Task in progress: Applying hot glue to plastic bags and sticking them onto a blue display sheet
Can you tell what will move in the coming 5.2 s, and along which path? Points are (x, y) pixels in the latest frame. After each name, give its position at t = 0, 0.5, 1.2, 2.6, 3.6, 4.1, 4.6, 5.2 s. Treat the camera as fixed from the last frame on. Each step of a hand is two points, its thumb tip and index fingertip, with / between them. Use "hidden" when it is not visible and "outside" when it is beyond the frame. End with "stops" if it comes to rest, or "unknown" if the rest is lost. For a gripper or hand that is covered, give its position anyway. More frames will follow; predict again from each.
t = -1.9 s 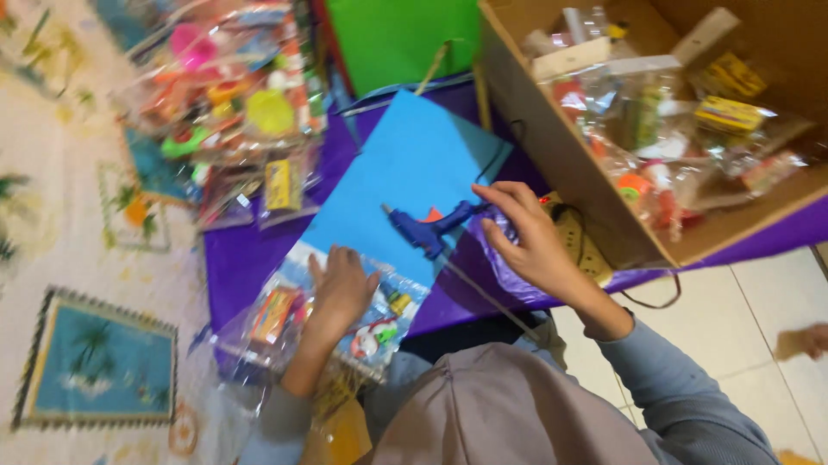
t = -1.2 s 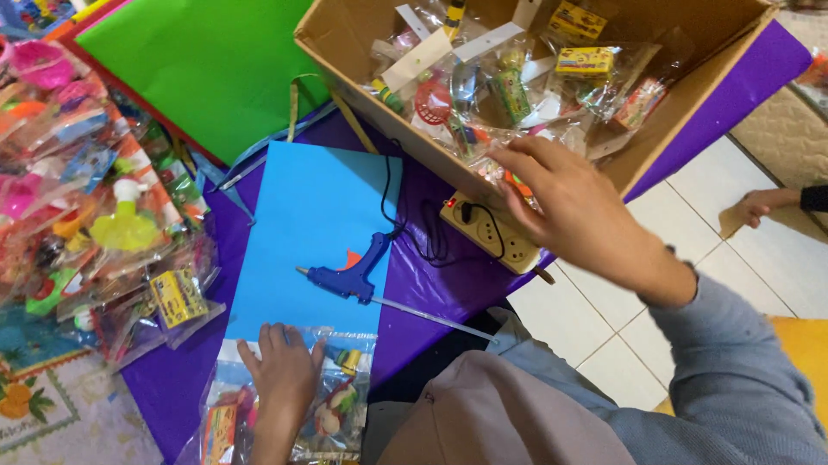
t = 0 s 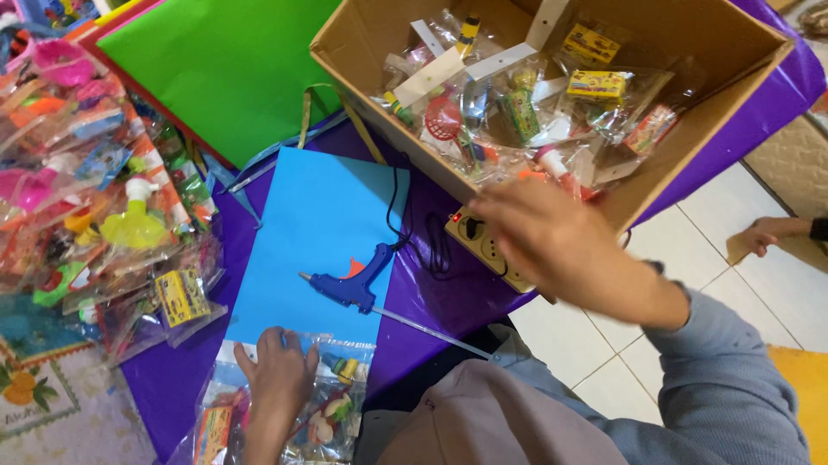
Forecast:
left hand: (315, 348)/(292, 337) (312, 360)/(290, 343) (300, 367)/(287, 347) (295, 369)/(284, 349) (286, 342)/(265, 347) (281, 344)/(268, 348) (271, 347)/(267, 348) (306, 356)/(278, 347)
right hand: (499, 234)/(470, 206) (350, 350)/(333, 339) (319, 353)/(286, 352) (319, 348)/(306, 349) (316, 353)/(297, 350) (312, 352)/(294, 348) (313, 355)/(296, 349) (367, 304)/(316, 303)

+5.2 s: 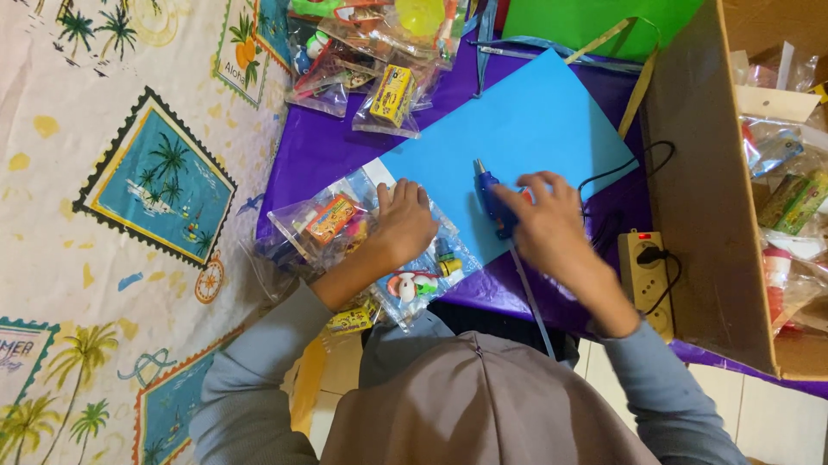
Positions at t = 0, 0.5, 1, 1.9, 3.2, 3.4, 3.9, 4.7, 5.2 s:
blue hot glue gun: (497, 204) (505, 203) (525, 201) (495, 229) (473, 228) stops
left hand: (435, 222)/(420, 195) (447, 237)/(433, 218) (442, 233)/(436, 221) (429, 211)/(425, 209) (423, 203)/(421, 203) stops
right hand: (529, 229)/(497, 191) (531, 225)/(515, 194) (513, 224)/(517, 218) (493, 244)/(501, 238) (473, 247)/(484, 237) (473, 246)/(486, 238) (471, 246)/(487, 241) stops

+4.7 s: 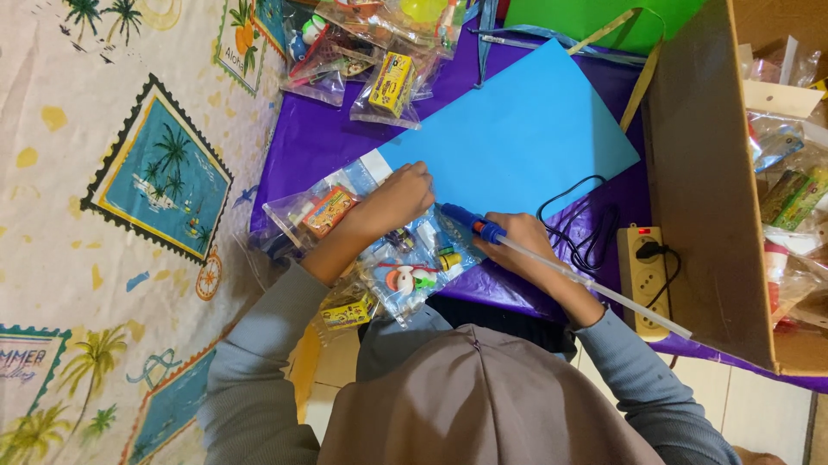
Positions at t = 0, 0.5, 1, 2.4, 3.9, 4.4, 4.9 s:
blue hot glue gun: (475, 223) (474, 223) (460, 217) (489, 204) (499, 207) stops
left hand: (424, 195)/(420, 198) (423, 195)/(420, 197) (416, 195)/(414, 198) (448, 221)/(430, 201) (448, 224)/(432, 207) stops
right hand: (475, 242)/(494, 240) (478, 244)/(490, 238) (468, 240)/(479, 228) (517, 230)/(507, 200) unknown

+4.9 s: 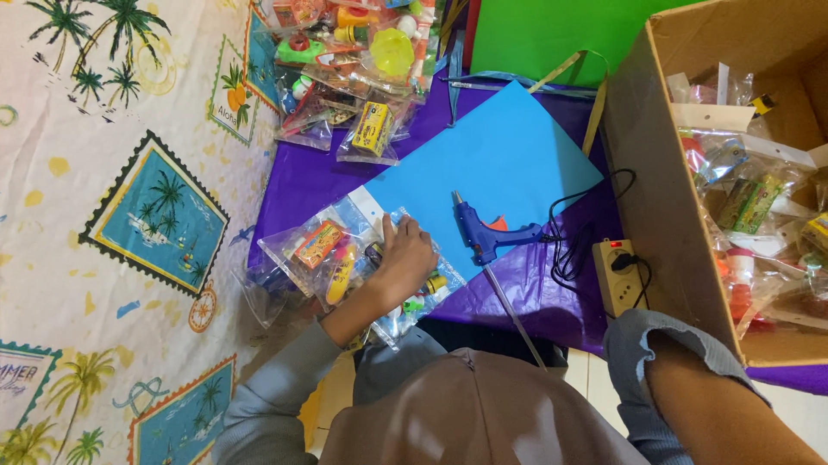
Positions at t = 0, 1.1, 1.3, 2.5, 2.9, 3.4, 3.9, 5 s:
blue hot glue gun: (481, 234) (479, 244) (484, 241) (501, 241) (489, 244) (485, 248) (481, 252) (464, 255)
left hand: (436, 256)/(421, 238) (436, 258)/(419, 240) (437, 257)/(419, 240) (394, 190)/(401, 213) (435, 261)/(425, 236) (422, 252)/(418, 246) (419, 240)/(414, 243) (418, 239)/(418, 244)
right hand: outside/(718, 446) (508, 263)/(494, 238) (506, 264)/(490, 235) (505, 261)/(501, 249) (493, 263)/(492, 254) (487, 265)/(489, 256) (479, 267)/(485, 260) (470, 273)/(473, 256)

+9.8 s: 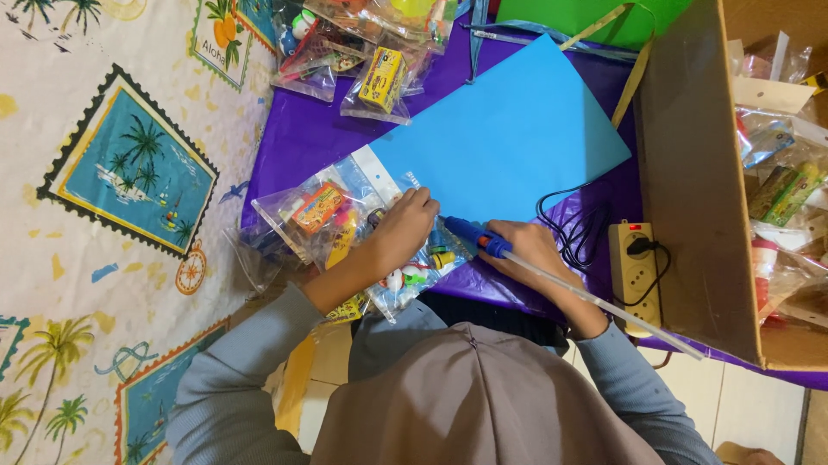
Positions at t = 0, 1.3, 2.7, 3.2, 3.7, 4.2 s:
blue hot glue gun: (479, 236) (480, 238) (512, 213) (505, 215) (511, 219) (511, 219)
left hand: (432, 215)/(430, 217) (431, 216)/(431, 216) (438, 227)/(437, 217) stops
right hand: (482, 256)/(492, 243) (490, 252)/(501, 248) (542, 233)/(527, 210) (530, 230)/(516, 197) (457, 244)/(442, 223) (453, 243)/(444, 221)

